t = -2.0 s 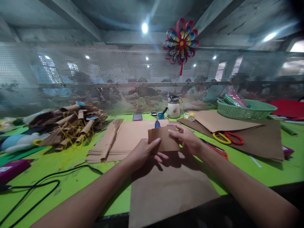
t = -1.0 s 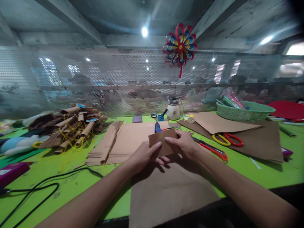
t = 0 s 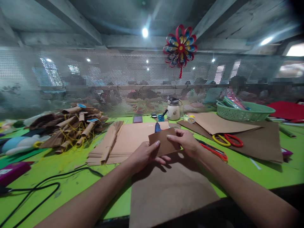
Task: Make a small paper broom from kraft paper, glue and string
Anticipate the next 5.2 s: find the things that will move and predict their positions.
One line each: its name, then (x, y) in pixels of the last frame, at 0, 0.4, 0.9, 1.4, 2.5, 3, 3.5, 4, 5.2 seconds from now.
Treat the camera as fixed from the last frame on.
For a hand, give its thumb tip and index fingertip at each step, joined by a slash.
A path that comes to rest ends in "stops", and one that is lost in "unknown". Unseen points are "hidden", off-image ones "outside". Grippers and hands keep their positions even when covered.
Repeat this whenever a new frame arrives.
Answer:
small kraft paper piece: (164, 142) (164, 141) (161, 139) (159, 136) (165, 144) (164, 143) (162, 140) (159, 137) (164, 171)
red and black utility knife: (212, 149) (212, 149) (212, 149) (212, 149) (212, 149) (212, 149) (212, 149) (212, 149) (204, 144)
left hand: (161, 142)/(170, 148) (161, 142)/(168, 145) (159, 140)/(166, 142) (157, 137)/(161, 143) (162, 143)/(161, 151) (161, 143)/(164, 149) (158, 140)/(161, 144) (156, 137)/(159, 140) (165, 159)/(167, 161)
right hand: (168, 136)/(168, 137) (168, 138)/(166, 138) (167, 141)/(172, 143) (168, 141)/(178, 144) (170, 133)/(169, 135) (173, 128)/(174, 137) (169, 132)/(175, 142) (168, 133)/(174, 143) (207, 149)/(211, 151)

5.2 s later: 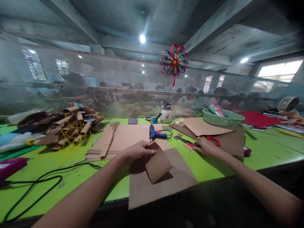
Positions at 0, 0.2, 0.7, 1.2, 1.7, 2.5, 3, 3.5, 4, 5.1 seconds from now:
small kraft paper piece: (158, 163) (159, 163) (160, 161) (159, 162) (160, 161) (163, 172) (165, 173) stops
red and black utility knife: (190, 144) (189, 143) (191, 153) (195, 158) (195, 158) (187, 173) (188, 180) (188, 180) (191, 183) (177, 185)
left hand: (159, 153)/(160, 156) (158, 152)/(159, 154) (158, 152)/(158, 154) (158, 152)/(159, 154) (158, 152)/(159, 154) (163, 160)/(164, 163) (166, 162)/(166, 159) (165, 168)/(165, 169) stops
right hand: (193, 148)/(195, 149) (195, 145)/(196, 147) (204, 158)/(197, 154) (210, 162)/(203, 156) (211, 163)/(204, 158) (198, 179)/(187, 171) (201, 186)/(189, 176) (197, 184)/(186, 174) (203, 190)/(191, 181) (192, 191)/(181, 184)

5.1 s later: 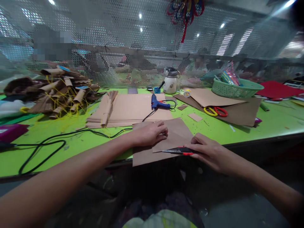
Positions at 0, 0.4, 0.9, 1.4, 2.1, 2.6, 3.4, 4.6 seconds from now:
small kraft paper piece: (166, 141) (165, 141) (165, 140) (163, 141) (161, 142) (158, 139) (167, 122) (155, 116)
red and black utility knife: (178, 151) (175, 152) (173, 157) (198, 110) (194, 109) stops
left hand: (167, 137)/(166, 136) (166, 137)/(166, 137) (166, 137)/(166, 137) (162, 134)/(161, 135) (157, 129)/(156, 128) (156, 127)/(153, 129) (160, 123)/(151, 128) (150, 107)/(149, 109)
right hand: (193, 155)/(182, 149) (188, 155)/(181, 153) (190, 163)/(177, 157) (198, 110)/(196, 110) (162, 133)/(164, 128) (164, 127)/(169, 127) (167, 107)/(169, 112) (158, 108)/(159, 111)

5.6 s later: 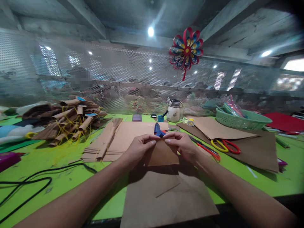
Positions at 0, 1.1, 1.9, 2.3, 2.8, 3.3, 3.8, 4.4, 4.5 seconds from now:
small kraft paper piece: (163, 153) (159, 158) (160, 156) stops
left hand: (159, 142)/(161, 139) (162, 147)/(159, 152) (161, 145)/(156, 150) (161, 145)/(157, 151) (161, 145)/(160, 152) (161, 145)/(159, 151) (161, 144)/(158, 151) stops
right hand: (166, 142)/(165, 138) (163, 146)/(161, 147) (167, 144)/(162, 140) (162, 143)/(165, 147) (161, 144)/(165, 147) (163, 141)/(164, 145) (164, 140)/(165, 144) (164, 138)/(163, 145) (165, 137)/(163, 143)

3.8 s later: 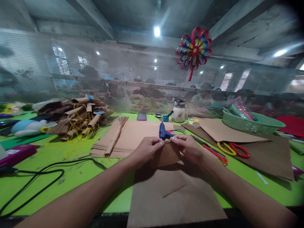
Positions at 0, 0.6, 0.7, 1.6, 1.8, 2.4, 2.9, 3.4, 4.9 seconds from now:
small kraft paper piece: (167, 154) (166, 155) (166, 155) (168, 155) (169, 155) (169, 156) (170, 155) (173, 152) (167, 144)
left hand: (168, 144)/(164, 150) (168, 144)/(163, 151) (167, 143)/(162, 151) (168, 145)/(165, 152) (167, 145)/(162, 152) (166, 146)/(159, 153) (167, 146)/(163, 151) (166, 145)/(164, 151) (158, 141)/(162, 143)

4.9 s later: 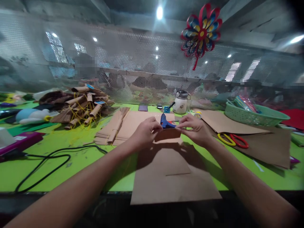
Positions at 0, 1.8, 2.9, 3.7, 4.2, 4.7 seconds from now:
small kraft paper piece: (168, 134) (171, 159) stops
left hand: (158, 131)/(162, 132) (166, 164)/(165, 170) (161, 163)/(161, 168) (165, 167)/(169, 169) (164, 167)/(167, 170) (163, 168)/(162, 167)
right hand: (178, 129)/(175, 130) (178, 167)/(175, 172) (179, 165)/(180, 168) (179, 167)/(174, 170) (180, 167)/(173, 170) (184, 169)/(175, 171)

